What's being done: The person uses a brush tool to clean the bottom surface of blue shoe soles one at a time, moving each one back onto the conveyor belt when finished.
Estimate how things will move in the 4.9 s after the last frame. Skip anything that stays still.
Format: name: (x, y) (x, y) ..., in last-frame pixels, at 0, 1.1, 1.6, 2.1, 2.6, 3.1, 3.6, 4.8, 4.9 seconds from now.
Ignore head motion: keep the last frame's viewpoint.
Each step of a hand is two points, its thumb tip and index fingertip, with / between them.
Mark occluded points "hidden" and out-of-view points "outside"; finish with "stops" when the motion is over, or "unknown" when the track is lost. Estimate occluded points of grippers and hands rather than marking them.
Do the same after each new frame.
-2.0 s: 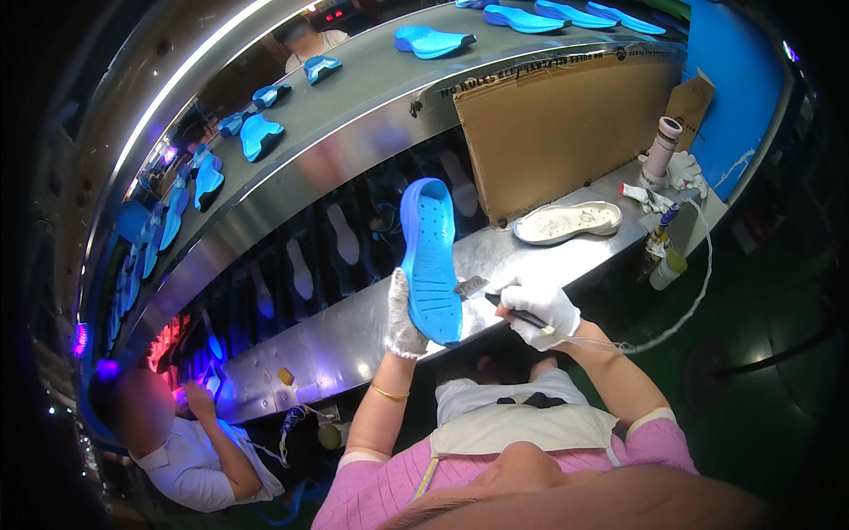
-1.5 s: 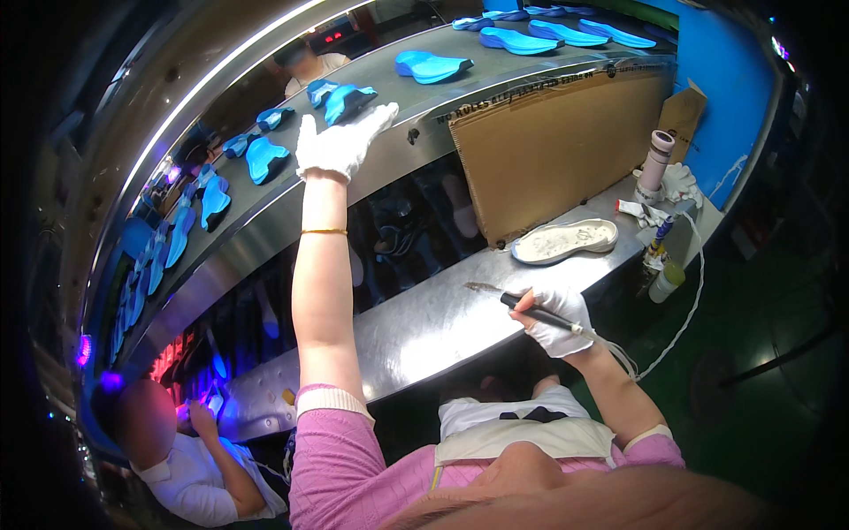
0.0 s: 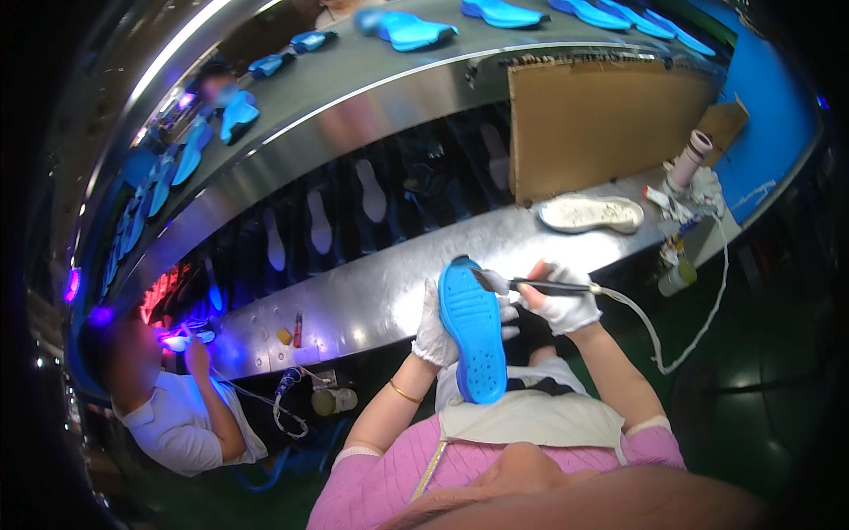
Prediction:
black-handled brush with hose: (537, 285) (521, 333) (541, 305) (529, 306) (535, 297) (529, 278) (545, 275) (544, 282) (531, 299)
blue shoe sole: (474, 331) (477, 326) (484, 269) (443, 240) (489, 238) (497, 250) (481, 238) (518, 287) (501, 282)
left hand: (421, 280)/(488, 275) (428, 284)/(486, 279) (438, 265)/(499, 249) (385, 258)/(460, 208) (448, 241)/(499, 219) (502, 218)/(500, 224) (468, 200)/(478, 213) (474, 263)/(513, 257) (459, 260)/(502, 258)
right hand: (521, 290)/(526, 286) (505, 338)/(507, 328) (527, 310)/(529, 302) (517, 310)/(518, 304) (523, 312)/(521, 301) (517, 297)/(516, 290) (531, 291)/(533, 281) (524, 285)/(532, 272) (516, 300)/(519, 287)

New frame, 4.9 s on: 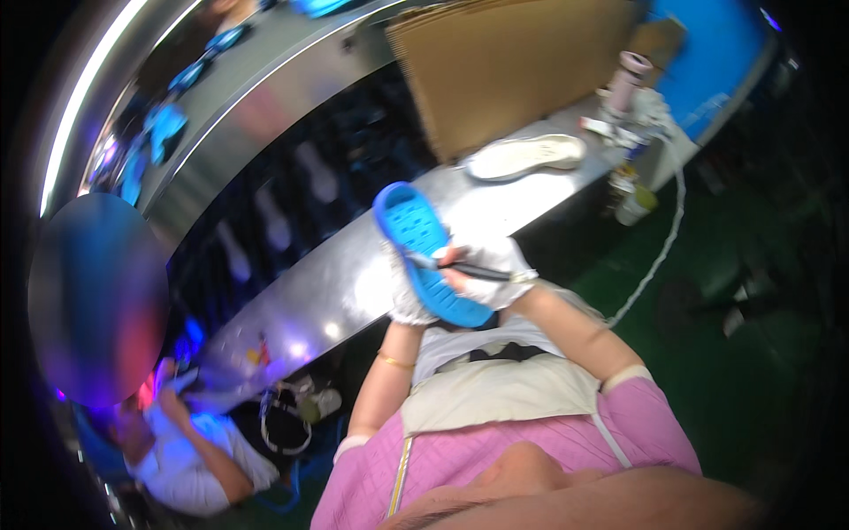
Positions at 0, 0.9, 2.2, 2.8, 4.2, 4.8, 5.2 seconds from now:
black-handled brush with hose: (462, 268) (466, 250) (459, 268) (453, 245) (454, 156) (443, 218) (482, 209)
blue shoe sole: (427, 257) (401, 224) (384, 190) (439, 215) (408, 232) (380, 222) (266, 52)
left hand: (383, 243)/(428, 229) (344, 254)/(400, 213) (324, 206)/(388, 182) (398, 189)/(431, 202) (356, 244)/(413, 221) (335, 246)/(376, 214) (217, 70)/(256, 43)
right hand: (447, 271)/(446, 259) (448, 265)/(448, 256) (445, 282)/(447, 274) (444, 271)/(439, 261) (433, 160)/(437, 152) (445, 226)/(435, 224) (474, 221)/(479, 216)

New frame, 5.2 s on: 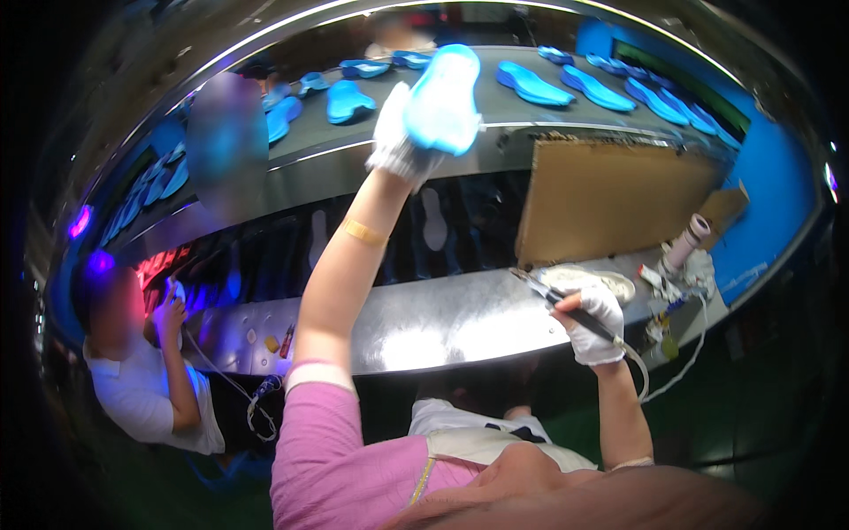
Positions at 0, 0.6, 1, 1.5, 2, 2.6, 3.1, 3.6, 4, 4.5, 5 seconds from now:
black-handled brush with hose: (564, 305) (559, 315) (550, 311) (544, 323) (501, 343) (478, 383) (517, 410) (508, 396) (505, 376) (504, 364) (505, 352)
blue shoe sole: (443, 102) (462, 83) (462, 83) (462, 83) (462, 83) (462, 83) (462, 83) (462, 83) hidden hidden hidden
blue shoe sole: (349, 102) (349, 103) (320, 121) (403, 397) (447, 383) (459, 379) (469, 400) (455, 328) (429, 303) (468, 305) (467, 311)
left hand: (416, 94)/(445, 91) (372, 121)/(365, 120) (299, 107)/(296, 90) (375, 267)/(390, 310) (395, 337)/(448, 325) (409, 332)/(468, 327) (423, 358)/(491, 363) (415, 323)/(484, 314) (383, 306)/(454, 278) (437, 309)/(477, 289) (474, 280)/(475, 288)
right hand: (553, 312)/(561, 309) (544, 318)/(553, 314) (540, 317)/(545, 309) (531, 326)/(535, 317) (485, 345)/(493, 336) (471, 379)/(472, 371) (497, 411)/(504, 404) (492, 396)/(497, 388) (490, 379)/(491, 373) (489, 383)/(486, 372) (490, 366)/(492, 363)

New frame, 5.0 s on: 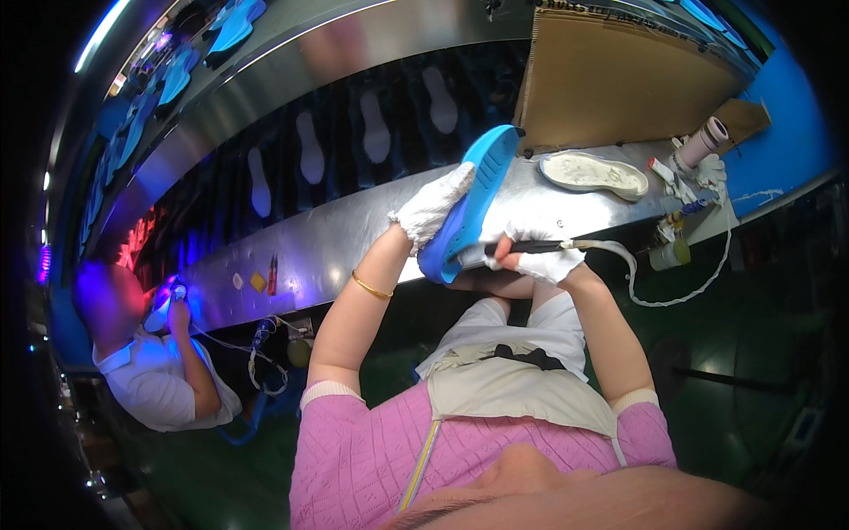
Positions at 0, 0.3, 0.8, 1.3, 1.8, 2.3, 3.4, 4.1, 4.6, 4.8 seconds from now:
black-handled brush with hose: (515, 248) (527, 237) (535, 237) (508, 274) (499, 280) (535, 254) (512, 276) (520, 266) (519, 262) (512, 252)
blue shoe sole: (468, 205) (468, 207) (419, 216) (477, 261) (455, 235) (466, 211) (447, 170) (466, 173) (505, 198) (506, 206)
left hand: (473, 170)/(474, 177) (472, 175)/(467, 180) (377, 171)/(438, 183) (433, 223)/(489, 218) (406, 208)/(460, 195) (393, 227)/(474, 199) (386, 183)/(456, 164) (402, 170)/(475, 165) (467, 165)/(497, 186) (480, 174)/(499, 189)
right hand: (499, 265)/(501, 261) (509, 254)/(512, 248) (516, 248)/(522, 237) (495, 273)/(495, 260) (494, 289)/(491, 276) (516, 259)/(519, 248) (492, 286)/(492, 276) (509, 278)/(510, 264) (501, 280)/(503, 265) (500, 270)/(498, 257)

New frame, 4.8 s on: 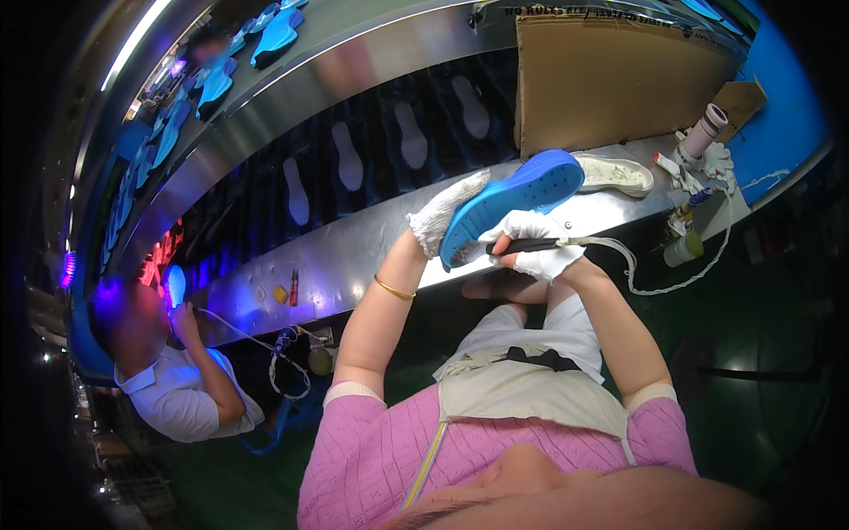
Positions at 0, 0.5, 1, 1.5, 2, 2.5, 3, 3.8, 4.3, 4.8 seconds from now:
black-handled brush with hose: (515, 245) (542, 234) (548, 214) (563, 237) (538, 260) (556, 244) (603, 230) (603, 236) (595, 246) (550, 252)
blue shoe sole: (508, 204) (509, 212) (492, 222) (474, 213) (467, 220) (467, 205) outside outside stops
blue shoe sole: (276, 36) (276, 36) (276, 36) (276, 36) (276, 36) (276, 36) (276, 36) (240, 48) (474, 322) (512, 298)
left hand: (480, 174)/(500, 189) (480, 180)/(506, 200) (447, 202)/(506, 206) (431, 206)/(479, 202) (437, 195)/(465, 198) (426, 177)/(468, 182) outside (265, 21)/(262, 23) (435, 169)/(449, 229) (442, 248)/(502, 233)
right hand: (504, 263)/(501, 250) (526, 251)/(526, 239) (532, 215)/(538, 206) (546, 244)/(544, 232) (526, 280)/(524, 267) (546, 256)/(545, 245) (601, 233)/(605, 222) (586, 232)/(590, 224) (582, 249)/(587, 239) (532, 255)/(537, 249)

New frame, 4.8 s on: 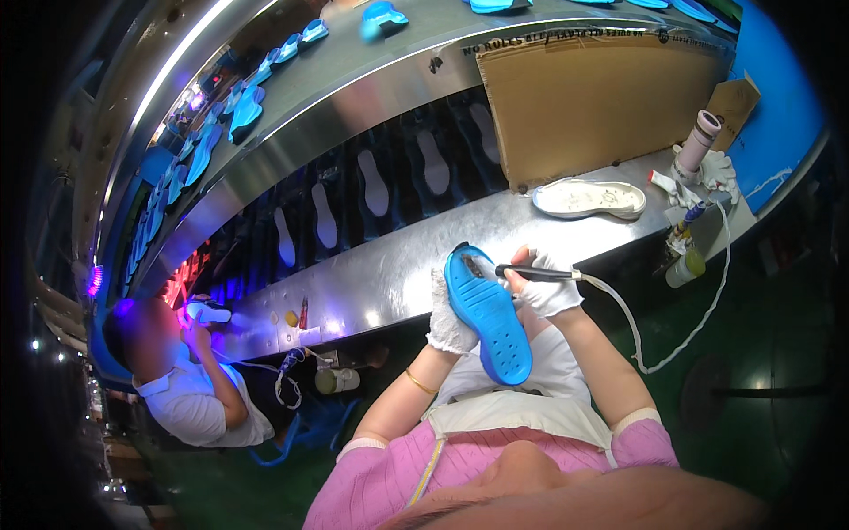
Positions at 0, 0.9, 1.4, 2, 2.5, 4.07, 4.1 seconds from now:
black-handled brush with hose: (523, 272) (451, 353) (468, 353) (439, 326) (460, 311) (471, 267) (470, 269)
blue shoe sole: (487, 315) (430, 354) (433, 342) (363, 293) (356, 266) (350, 264) (354, 279)
left hand: (426, 269)/(480, 256) (371, 305)/(426, 293) (391, 332)/(449, 317) (323, 311)/(379, 261) (317, 294)/(377, 233) (288, 265)/(336, 229) (302, 262)/(348, 234)
right hand: (505, 275)/(510, 269) (440, 360)/(441, 350) (456, 358)/(461, 352) (426, 331)/(424, 326) (446, 315)/(446, 311) (456, 281)/(459, 266) (454, 283)/(457, 269)

